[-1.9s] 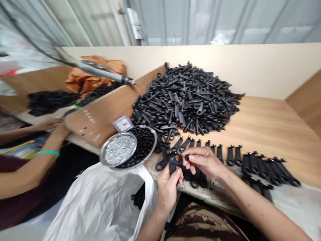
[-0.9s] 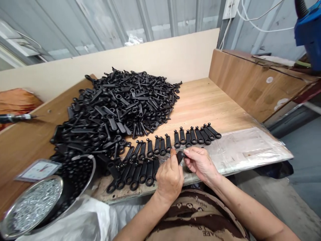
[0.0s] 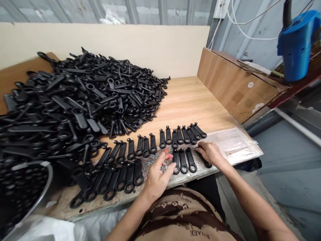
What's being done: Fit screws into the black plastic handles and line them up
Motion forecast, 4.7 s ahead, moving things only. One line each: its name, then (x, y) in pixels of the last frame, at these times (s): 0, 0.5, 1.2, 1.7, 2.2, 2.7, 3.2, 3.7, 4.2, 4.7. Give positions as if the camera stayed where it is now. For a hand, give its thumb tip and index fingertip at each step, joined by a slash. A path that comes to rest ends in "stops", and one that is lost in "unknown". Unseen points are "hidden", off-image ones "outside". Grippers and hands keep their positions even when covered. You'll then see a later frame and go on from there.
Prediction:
black plastic handle with ring end: (204, 158) (204, 161) (196, 162) (196, 160) (202, 156) hidden hidden hidden hidden hidden
black plastic handle with ring end: hidden hidden hidden hidden hidden hidden (67, 154) outside outside outside
left hand: (173, 164)/(169, 151) (197, 178)/(195, 159) (196, 166)/(196, 153) (199, 167)/(196, 152) (173, 186)/(172, 164) (77, 233)/(93, 208) outside/(51, 233) outside outside/(43, 227) outside/(34, 236)
right hand: (198, 147)/(198, 149) (200, 150)/(199, 150) (205, 165)/(201, 157) (203, 161)/(200, 157) (200, 145)/(200, 147) unknown

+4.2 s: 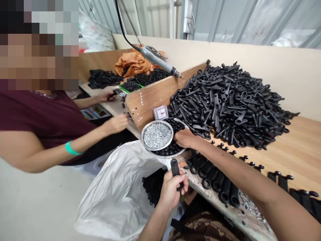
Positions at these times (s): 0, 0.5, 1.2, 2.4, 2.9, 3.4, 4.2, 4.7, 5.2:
black plastic handle with ring end: (176, 174) (187, 179) outside outside outside hidden hidden hidden hidden
black plastic handle with ring end: hidden hidden hidden hidden hidden hidden hidden (193, 140) (192, 158)
left hand: (185, 174)/(187, 167) (193, 170)/(199, 175) outside/(308, 204) outside outside outside (224, 201)/(226, 196) (189, 181)/(192, 177) (201, 185)/(209, 176)
right hand: (177, 142)/(178, 143) (197, 172)/(189, 170) outside outside outside outside (234, 162)/(235, 167) (190, 146)/(192, 144) (196, 153)/(196, 148)

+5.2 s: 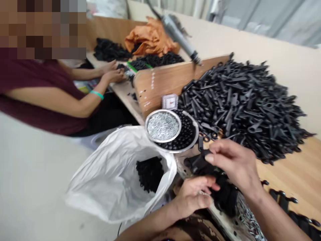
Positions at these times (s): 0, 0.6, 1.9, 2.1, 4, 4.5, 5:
black plastic handle with ring end: (201, 161) (177, 181) (274, 217) outside outside outside outside
small black ball knob: hidden hidden (292, 203) outside outside outside hidden
left hand: (206, 193)/(214, 183) (208, 197)/(215, 189) (268, 211)/(262, 209) outside unknown
right hand: (206, 157)/(207, 151) (185, 137)/(187, 135) (311, 223)/(302, 204) outside outside unknown

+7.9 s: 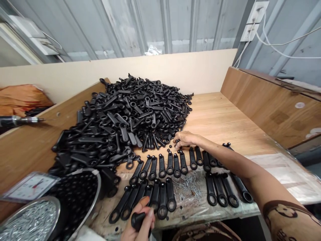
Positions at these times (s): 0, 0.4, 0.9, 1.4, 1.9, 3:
black plastic handle with ring end: hidden (169, 191) (176, 184) (172, 204) (181, 187) (193, 182)
small black ball knob: (177, 141) (189, 186) (197, 216) outside (224, 213) hidden
right hand: (177, 148)/(175, 144) (185, 196)/(178, 184) (197, 206)/(192, 188) outside (225, 223)/(215, 216) (213, 187)/(206, 184)

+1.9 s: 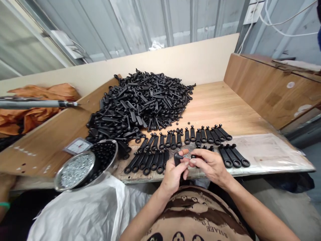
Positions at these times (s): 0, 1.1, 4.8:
black plastic handle with ring end: (178, 161) (186, 149) hidden
left hand: (189, 161)/(189, 154) (190, 151)/(187, 138) unknown
right hand: (192, 161)/(187, 159) (191, 145)/(187, 145) unknown

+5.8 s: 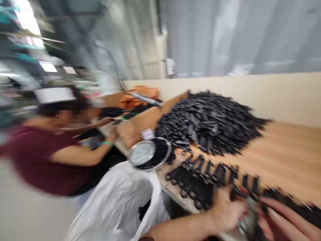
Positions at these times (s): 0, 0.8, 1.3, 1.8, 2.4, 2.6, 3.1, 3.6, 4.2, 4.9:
black plastic handle with ring end: (237, 194) (270, 222) (271, 226) outside outside outside outside outside outside outside
left hand: (250, 203)/(251, 201) (265, 221)/(274, 212) (268, 221)/(273, 210) outside/(320, 218) outside outside outside outside outside outside

